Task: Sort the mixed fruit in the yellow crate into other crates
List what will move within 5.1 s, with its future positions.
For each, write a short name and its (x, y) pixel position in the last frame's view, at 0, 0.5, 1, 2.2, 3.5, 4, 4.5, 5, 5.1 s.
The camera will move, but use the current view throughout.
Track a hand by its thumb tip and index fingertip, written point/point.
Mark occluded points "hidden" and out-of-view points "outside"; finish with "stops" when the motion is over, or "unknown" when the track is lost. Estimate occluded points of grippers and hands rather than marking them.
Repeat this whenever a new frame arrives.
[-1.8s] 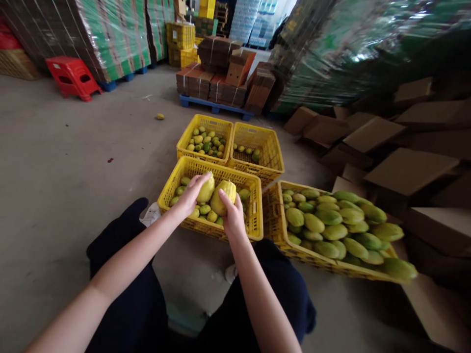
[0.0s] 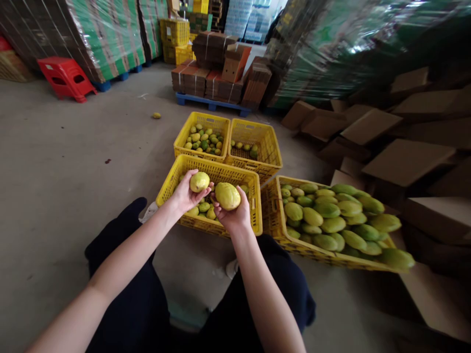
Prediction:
small smooth yellow lemon: (199, 181) (201, 183) (212, 180) (205, 190) (200, 182) (200, 182) (196, 181) (199, 183) (200, 182)
large bumpy yellow lemon: (227, 196) (224, 196) (235, 185) (225, 197) (229, 190) (225, 186) (231, 193) (224, 195) (223, 193)
left hand: (198, 171)/(210, 177) (202, 172)/(205, 175) (220, 190)/(214, 171) (209, 175)/(207, 177) (196, 167)/(207, 167) (199, 167)/(208, 171) (194, 167)/(201, 171) (196, 174)/(204, 170) (195, 175)/(205, 173)
right hand: (234, 185)/(219, 187) (230, 186)/(222, 187) (227, 189)/(241, 174) (230, 185)/(227, 187) (241, 181)/(228, 182) (231, 185)/(224, 176) (239, 182)/(234, 181) (232, 183)/(226, 181) (231, 183)/(224, 182)

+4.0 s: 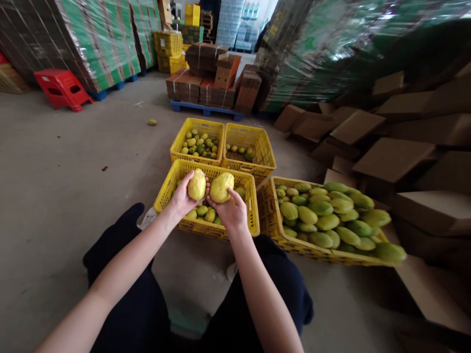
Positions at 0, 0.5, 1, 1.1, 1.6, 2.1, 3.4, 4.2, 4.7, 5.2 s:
small smooth yellow lemon: (197, 185) (192, 184) (196, 186) (197, 185) (196, 185) (200, 174) (205, 181) (195, 185) (198, 190) (196, 191)
large bumpy yellow lemon: (221, 188) (226, 194) (220, 197) (219, 195) (222, 194) (239, 186) (226, 189) (227, 196) (227, 197) (224, 199)
left hand: (195, 170)/(203, 174) (190, 170)/(197, 174) (192, 177)/(200, 173) (191, 178)/(201, 176) (191, 179)/(203, 178) (205, 181)/(197, 163) (207, 194)/(201, 173) (192, 175)/(207, 171) (195, 179)/(209, 173) (194, 180)/(209, 174)
right hand: (226, 187)/(220, 178) (234, 184)/(229, 183) (227, 185)/(222, 183) (227, 185)/(220, 184) (229, 184)/(220, 185) (229, 187)/(246, 178) (217, 195)/(235, 181) (236, 183)/(225, 182) stops

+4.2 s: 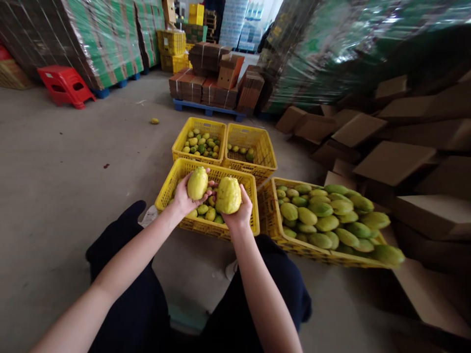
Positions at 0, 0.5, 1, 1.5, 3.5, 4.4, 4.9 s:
small smooth yellow lemon: (197, 183) (200, 189) (198, 190) (207, 266) hidden hidden hidden
large bumpy yellow lemon: (229, 195) (228, 196) (226, 198) (257, 196) hidden hidden hidden
left hand: (194, 173)/(209, 170) (198, 178)/(211, 172) (196, 178)/(211, 173) (214, 251)/(223, 254) (188, 206)/(185, 207) (208, 217)/(219, 208) (267, 209)/(277, 172)
right hand: (238, 183)/(227, 181) (237, 184)/(229, 179) (235, 184)/(226, 179) (271, 186)/(262, 180) (276, 192)/(275, 189) (286, 202)/(286, 200) (293, 188)/(270, 187)

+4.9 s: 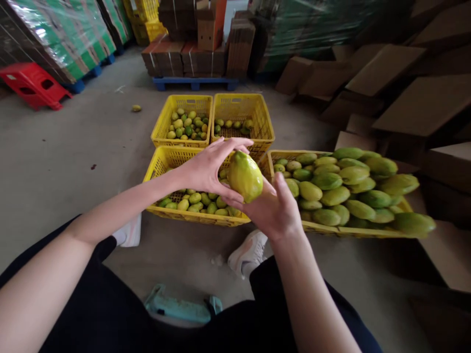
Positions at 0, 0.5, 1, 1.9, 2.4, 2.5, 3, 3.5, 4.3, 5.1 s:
large ridged yellow-green lemon: (245, 176) (268, 182) (281, 177) (196, 173) (185, 174) (183, 171) (187, 172) (190, 170) (191, 182) (190, 172)
small oval yellow lemon: hidden hidden (224, 204) (171, 167) (158, 177) (157, 176) (161, 174) (163, 170) (177, 174) (165, 170)
right hand: (269, 168)/(245, 168) (278, 166)/(265, 168) (289, 162)/(272, 160) (183, 179)/(197, 162) (181, 180)/(181, 162) (178, 179)/(179, 161) (185, 181)/(182, 161) (190, 178)/(186, 160) (190, 163)/(190, 175) (183, 179)/(190, 160)

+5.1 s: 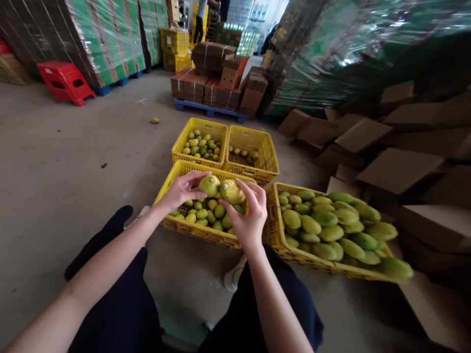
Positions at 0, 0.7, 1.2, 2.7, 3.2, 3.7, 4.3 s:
large ridged yellow-green lemon: (232, 191) (222, 202) (231, 198) (229, 201) (223, 203) (226, 198) (225, 197)
small oval yellow lemon: (209, 185) (203, 189) (203, 189) (200, 191) (194, 189) (202, 187) (203, 185)
left hand: (208, 196)/(209, 174) (210, 194)/(203, 182) (204, 171)/(208, 179) (198, 180)/(204, 184) (191, 181)/(201, 181) (197, 181)/(209, 183) (199, 175)/(213, 186)
right hand: (225, 196)/(234, 181) (213, 195)/(220, 196) (237, 184)/(231, 188) (234, 189)/(230, 191) (229, 195)/(225, 194) (232, 193)/(228, 189) (226, 187)/(226, 190)

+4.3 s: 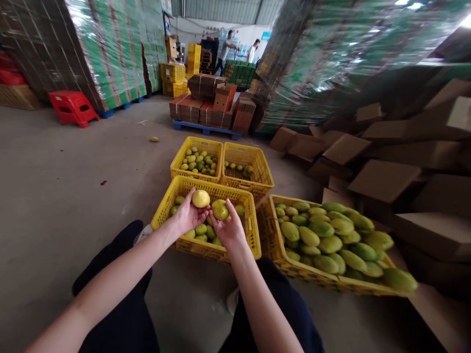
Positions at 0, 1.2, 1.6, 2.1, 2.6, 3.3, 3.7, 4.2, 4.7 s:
large ridged yellow-green lemon: (221, 210) (228, 205) (227, 204) (224, 202) (225, 195) (224, 192) (226, 197) (222, 199) (218, 200)
small oval yellow lemon: (200, 199) (207, 196) (206, 196) (204, 192) (205, 189) (205, 188) (208, 191) (204, 191) (198, 193)
left hand: (197, 189)/(210, 200) (207, 200)/(197, 185) (211, 206)/(203, 189) (210, 207)/(200, 185) (201, 192)/(197, 185) (196, 189)/(196, 183) (201, 189)/(204, 185) (197, 186)/(198, 190) (192, 185)/(196, 185)
right hand: (222, 200)/(222, 203) (221, 212)/(234, 197) (222, 213)/(233, 197) (219, 207)/(231, 194) (226, 202)/(233, 197) (230, 202)/(231, 194) (226, 202)/(227, 196) (222, 204)/(225, 196) (214, 207)/(220, 198)

